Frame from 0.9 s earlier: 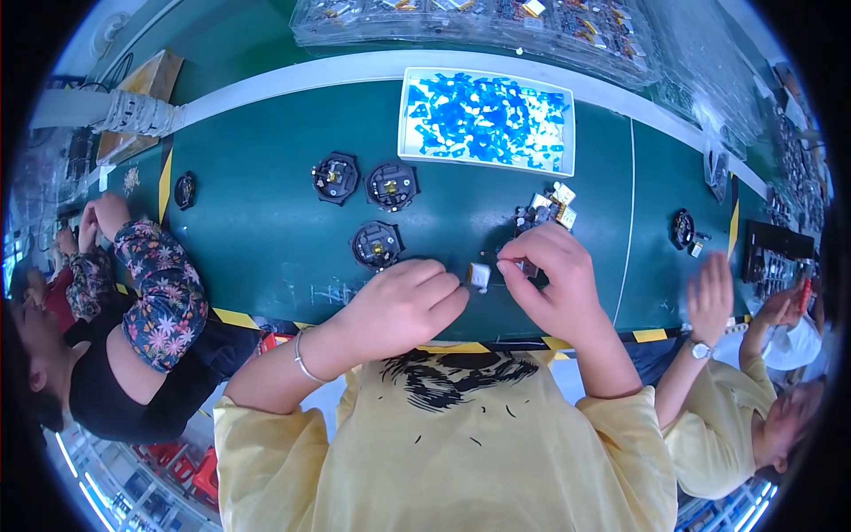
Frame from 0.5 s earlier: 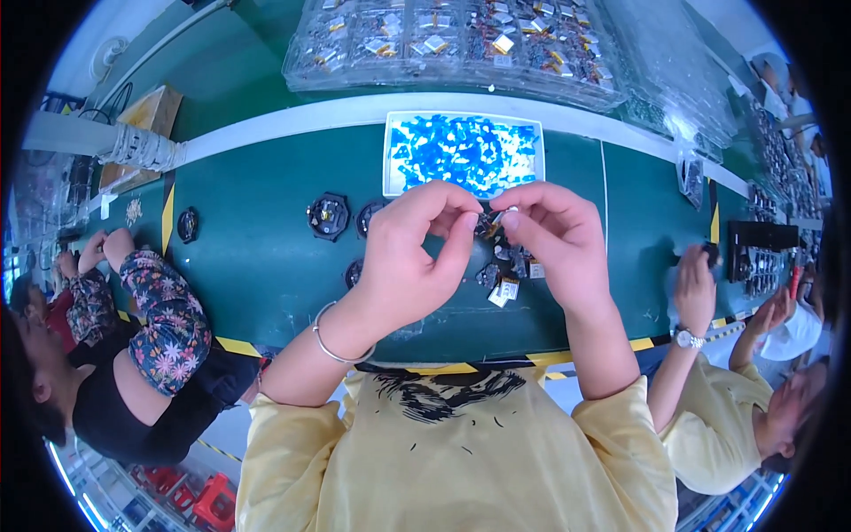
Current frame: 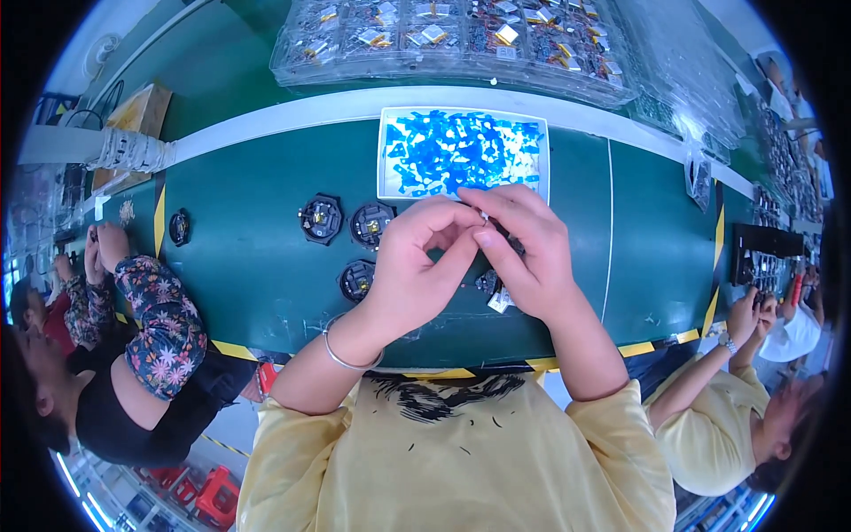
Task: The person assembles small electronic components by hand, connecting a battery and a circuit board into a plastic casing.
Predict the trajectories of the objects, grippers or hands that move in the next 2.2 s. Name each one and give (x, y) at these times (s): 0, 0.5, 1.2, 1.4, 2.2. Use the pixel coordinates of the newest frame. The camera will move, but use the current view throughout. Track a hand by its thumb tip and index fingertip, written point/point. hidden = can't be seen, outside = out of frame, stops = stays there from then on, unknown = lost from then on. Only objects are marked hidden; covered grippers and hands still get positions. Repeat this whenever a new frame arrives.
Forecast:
small silver battery with wires: (485, 218) (485, 217) (481, 222) (489, 246) (473, 229)
left hand: (478, 234)/(484, 226) (466, 232)/(475, 227) (472, 235)/(478, 235) (478, 245)/(484, 248) (460, 217)/(475, 213)
right hand: (490, 223)/(471, 203) (491, 225)/(498, 213) (491, 229)/(497, 224) (505, 219)/(507, 215) (493, 227)/(487, 201)

